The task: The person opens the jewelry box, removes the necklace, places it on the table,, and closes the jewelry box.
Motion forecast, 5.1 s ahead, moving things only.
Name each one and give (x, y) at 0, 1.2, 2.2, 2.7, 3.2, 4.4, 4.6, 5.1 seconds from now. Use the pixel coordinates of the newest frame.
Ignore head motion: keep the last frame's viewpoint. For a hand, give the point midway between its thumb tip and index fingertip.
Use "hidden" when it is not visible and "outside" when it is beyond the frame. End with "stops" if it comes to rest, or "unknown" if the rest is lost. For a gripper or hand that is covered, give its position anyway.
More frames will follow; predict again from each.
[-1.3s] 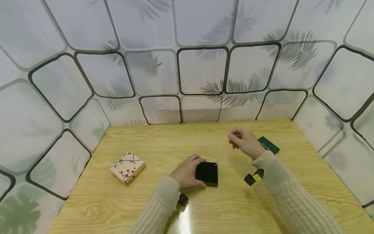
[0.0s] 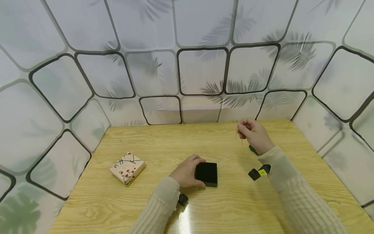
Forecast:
thin silver necklace: (240, 140) (229, 152) (233, 148) (234, 152) (226, 152) (228, 137) (225, 133) (225, 124)
left hand: (205, 173) (207, 163) (204, 172) unknown
right hand: (237, 126) (225, 139) (231, 136) (231, 137) (229, 137) (228, 113) (227, 109) (225, 101)

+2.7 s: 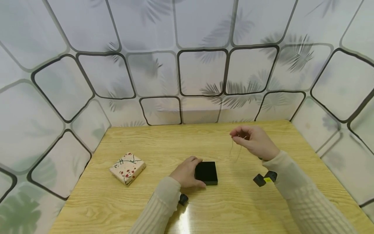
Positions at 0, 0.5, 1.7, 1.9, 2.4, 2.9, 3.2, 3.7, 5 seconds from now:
thin silver necklace: (234, 152) (226, 152) (228, 137) (225, 133) (224, 125) (223, 132) (225, 137) (228, 150) (226, 171)
right hand: (231, 137) (229, 137) (228, 114) (227, 110) (224, 101) (224, 110) (226, 118) (227, 142) (228, 187)

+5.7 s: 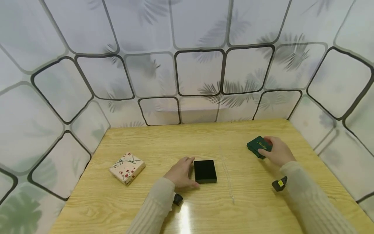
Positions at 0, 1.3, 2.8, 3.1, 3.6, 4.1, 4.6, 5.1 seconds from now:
green jewelry box lid with gold lettering: (259, 146) (259, 145) (255, 142) (249, 139) (237, 137) (228, 138) (221, 143) (212, 150)
right hand: (260, 144) (264, 149) (260, 146) (255, 143) (243, 142) (234, 144) (227, 149) (218, 156)

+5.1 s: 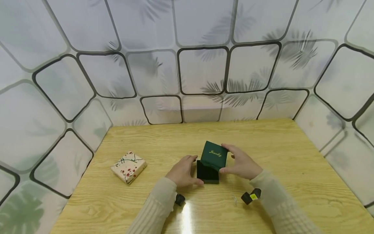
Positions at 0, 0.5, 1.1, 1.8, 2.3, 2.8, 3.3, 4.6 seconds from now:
green jewelry box base with black lining: (207, 174) (208, 181) (209, 181) (209, 183) (210, 183) (210, 184) (210, 184) (214, 166)
green jewelry box lid with gold lettering: (214, 155) (209, 164) (207, 167) (208, 169) (208, 171) (208, 171) (208, 171) (213, 155)
left hand: (201, 168) (201, 165) (202, 166) (202, 169) (202, 169) (202, 170) (202, 170) (207, 155)
right hand: (220, 156) (215, 164) (213, 166) (213, 168) stops

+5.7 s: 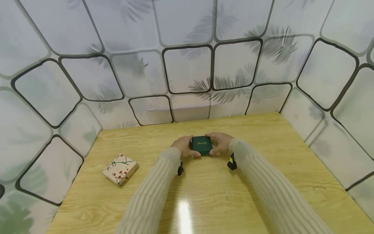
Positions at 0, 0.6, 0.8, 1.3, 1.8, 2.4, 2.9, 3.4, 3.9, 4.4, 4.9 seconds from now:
cream box with red floral pattern: (120, 170) (120, 170) (120, 170) (120, 170) (120, 170) (120, 170) (120, 170) (132, 165) (136, 165) (148, 167) (167, 173)
left hand: (197, 144) (196, 141) (196, 141) (196, 141) (180, 143) (154, 146) (136, 153) (131, 163) (137, 163) (151, 165) (172, 173)
right hand: (207, 143) (206, 141) (207, 140) (206, 140) (208, 138) (199, 137) (182, 147) (179, 154) unknown

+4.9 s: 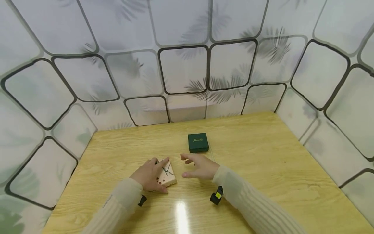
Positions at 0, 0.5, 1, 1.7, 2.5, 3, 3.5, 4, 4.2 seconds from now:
cream box with red floral pattern: (164, 174) (172, 177) (179, 176) (185, 174) (185, 171) stops
left hand: (168, 173) (178, 176) (186, 177) (190, 174) (189, 173) stops
right hand: (181, 164) (185, 165) (189, 162) (188, 167) (189, 172) (191, 171) (193, 168) stops

